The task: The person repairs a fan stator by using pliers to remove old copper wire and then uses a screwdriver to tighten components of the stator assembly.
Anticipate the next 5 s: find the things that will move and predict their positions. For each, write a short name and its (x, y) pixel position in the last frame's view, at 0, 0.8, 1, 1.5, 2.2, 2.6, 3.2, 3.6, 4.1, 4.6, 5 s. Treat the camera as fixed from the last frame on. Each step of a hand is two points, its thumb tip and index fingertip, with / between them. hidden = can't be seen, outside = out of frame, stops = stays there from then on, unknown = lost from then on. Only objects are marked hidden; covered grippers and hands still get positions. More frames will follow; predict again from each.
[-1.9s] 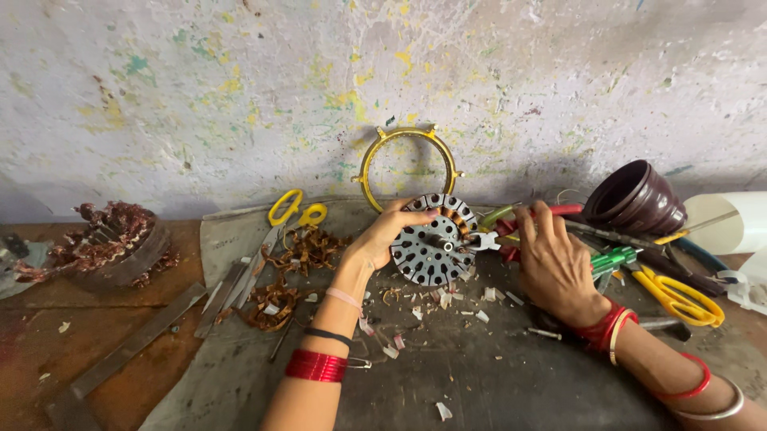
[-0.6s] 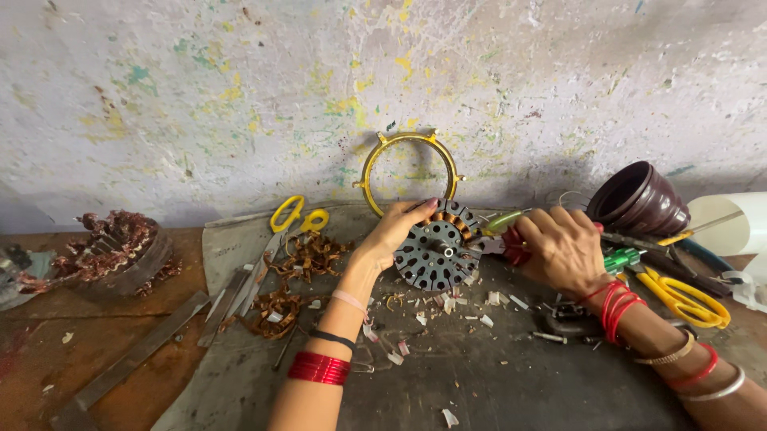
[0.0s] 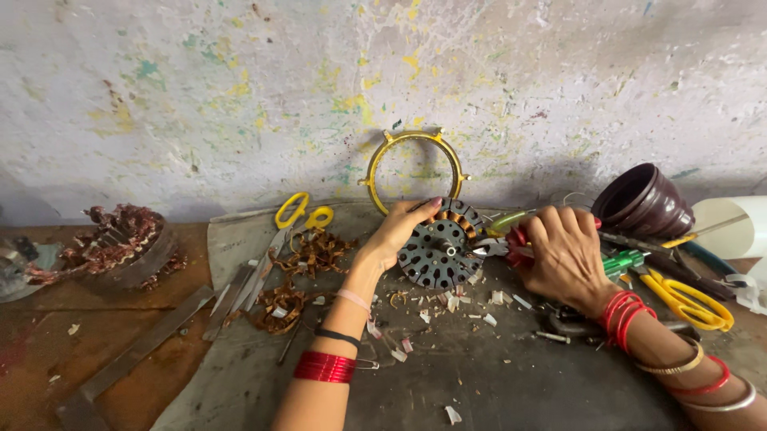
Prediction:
round slotted fan stator with copper coils: (440, 243) (440, 244) (441, 245) (443, 244) (433, 246) (423, 245) (424, 245) (434, 240) stops
red-handled cutting pliers: (515, 244) (552, 235) (539, 225) (541, 221) (519, 239) (516, 238) (513, 241) stops
left hand: (436, 203)/(434, 221) (436, 204)/(438, 220) (440, 208)/(443, 216) (438, 248)/(439, 208) (430, 217)/(433, 214) (431, 220)/(425, 202) (418, 207)/(428, 209) (425, 201)/(438, 205) (432, 211)/(438, 214) (434, 217)/(439, 213) (432, 220)/(439, 214)
right hand: (514, 255)/(527, 226) (532, 255)/(537, 231) (518, 255)/(529, 211) (520, 254)/(534, 208) (531, 250)/(528, 216) (532, 253)/(527, 216) (521, 256)/(524, 206) (516, 253)/(525, 206) (522, 254)/(524, 208) stops

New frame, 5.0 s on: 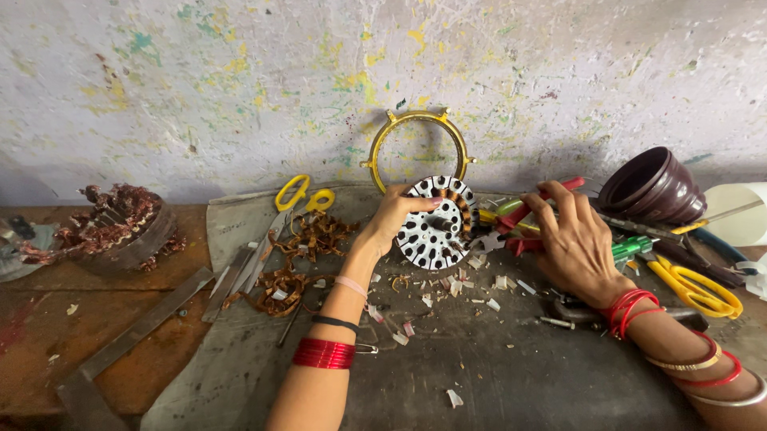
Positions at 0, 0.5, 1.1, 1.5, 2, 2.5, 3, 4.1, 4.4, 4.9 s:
left hand: (435, 202)/(442, 197) (434, 210)/(439, 198) (429, 192)/(438, 191) (419, 199)/(430, 197) (422, 187)/(435, 193) (420, 202)/(429, 185) (433, 207)/(442, 196) (433, 210)/(441, 197) stops
right hand: (526, 240)/(529, 193) (529, 242)/(534, 190) (532, 234)/(536, 188) (535, 237)/(536, 191) (534, 239)/(539, 192) (534, 243)/(538, 201) (530, 242)/(536, 209) (532, 251)/(537, 216) (539, 243)/(544, 217) (532, 237)/(536, 221)

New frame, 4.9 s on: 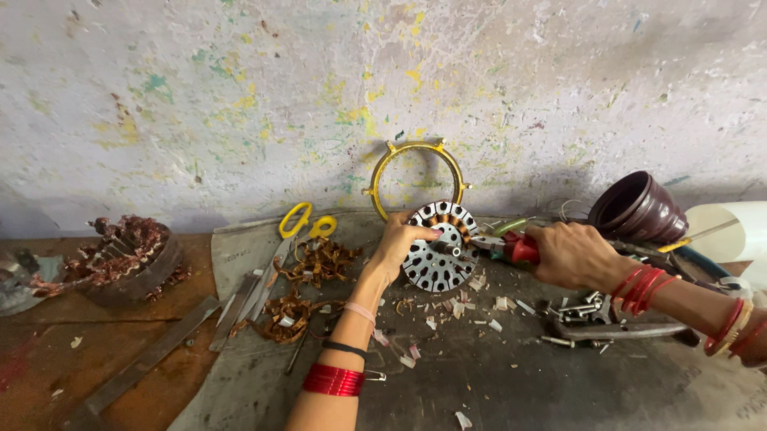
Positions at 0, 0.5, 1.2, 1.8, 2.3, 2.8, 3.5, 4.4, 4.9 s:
red-handled cutting pliers: (516, 247) (520, 247) (541, 233) (525, 245) (522, 244) (520, 243) (518, 243) (523, 243) (531, 243)
left hand: (434, 233)/(441, 225) (437, 240)/(440, 221) (432, 239)/(427, 213) (430, 238)/(433, 218) (433, 235)/(436, 221) (433, 236)/(435, 228) (431, 236)/(436, 228) (433, 240)/(436, 229) (429, 239)/(422, 238)
right hand: (533, 259)/(536, 243) (539, 264)/(548, 268) (533, 246)/(537, 257) (539, 260)/(534, 225) (526, 260)/(531, 234) (536, 260)/(545, 237) (536, 260)/(518, 236) (555, 256)/(524, 238) (562, 261)/(563, 265)

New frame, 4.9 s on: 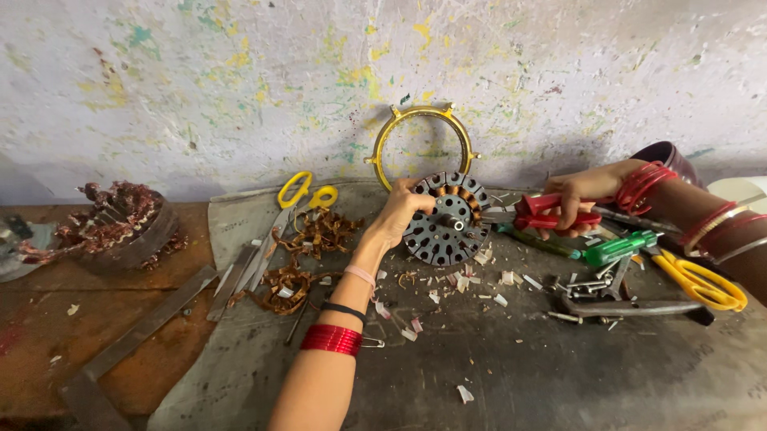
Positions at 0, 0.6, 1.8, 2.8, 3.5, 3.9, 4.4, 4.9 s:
left hand: (430, 209)/(423, 208) (439, 176)/(443, 189) (432, 173)/(435, 175) (436, 174)/(439, 177) (441, 183)/(442, 190) (450, 204)/(443, 185) (447, 206)/(440, 191) (446, 193)/(444, 182)
right hand: (567, 232)/(567, 236) (568, 236)/(548, 211) (558, 237)/(559, 204) (556, 230)/(559, 206) (543, 232)/(537, 212) (573, 237)/(560, 240) (561, 235)/(549, 253) (557, 253)/(568, 248)

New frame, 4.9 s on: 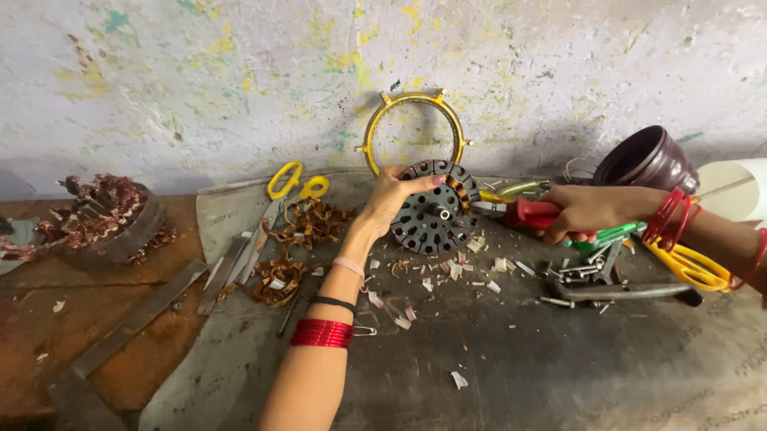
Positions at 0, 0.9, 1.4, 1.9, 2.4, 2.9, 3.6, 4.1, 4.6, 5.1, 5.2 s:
red-handled cutting pliers: (526, 213) (515, 205) (529, 221) (552, 188) (539, 192) (522, 191) (519, 187) (519, 191) (527, 203) (524, 210) (522, 211)
left hand: (439, 184)/(436, 172) (442, 184)/(440, 182) (438, 189)/(438, 178) (436, 187)/(432, 176) (432, 186)/(429, 173) (433, 188)/(429, 174) (433, 189)/(432, 176) (422, 196)/(426, 191) (425, 196)/(428, 192) (436, 171)/(439, 182) (438, 173)/(441, 182)
right hand: (550, 242)/(562, 237) (532, 223)/(549, 227) (528, 232)/(541, 246) (549, 207)/(553, 227) (558, 207)/(556, 160) (536, 200)/(536, 152) (539, 181)/(528, 144) (537, 184)/(536, 156) (548, 214)/(532, 196) (548, 219)/(546, 208) (545, 221)/(544, 211)

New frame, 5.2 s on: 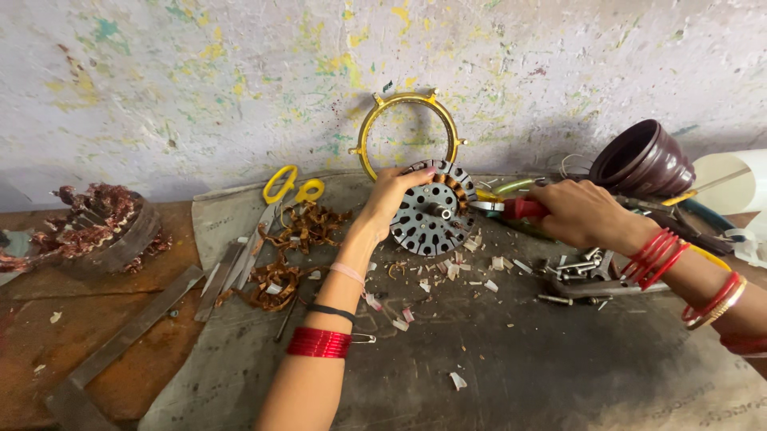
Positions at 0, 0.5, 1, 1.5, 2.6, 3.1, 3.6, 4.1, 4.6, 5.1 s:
red-handled cutting pliers: (516, 208) (517, 208) (504, 212) (502, 209) (580, 226) (555, 198) (522, 214) (521, 216) (520, 222) (515, 220)
left hand: (432, 172)/(435, 181) (432, 174)/(436, 182) (438, 175)/(435, 187) (438, 179)/(434, 189) (429, 185)/(428, 176) (428, 198)/(425, 167) (420, 197)/(428, 178) (425, 199)/(431, 188) (424, 202)/(429, 177) (426, 201)/(428, 181)
right hand: (540, 218)/(539, 208) (549, 220)/(545, 204) (550, 221)/(554, 228) (545, 219)/(546, 218) (547, 278)/(548, 247) (563, 216)/(564, 185) (568, 238)/(550, 185) (557, 246)/(550, 190) (553, 254)/(550, 195) (534, 245)/(536, 197)

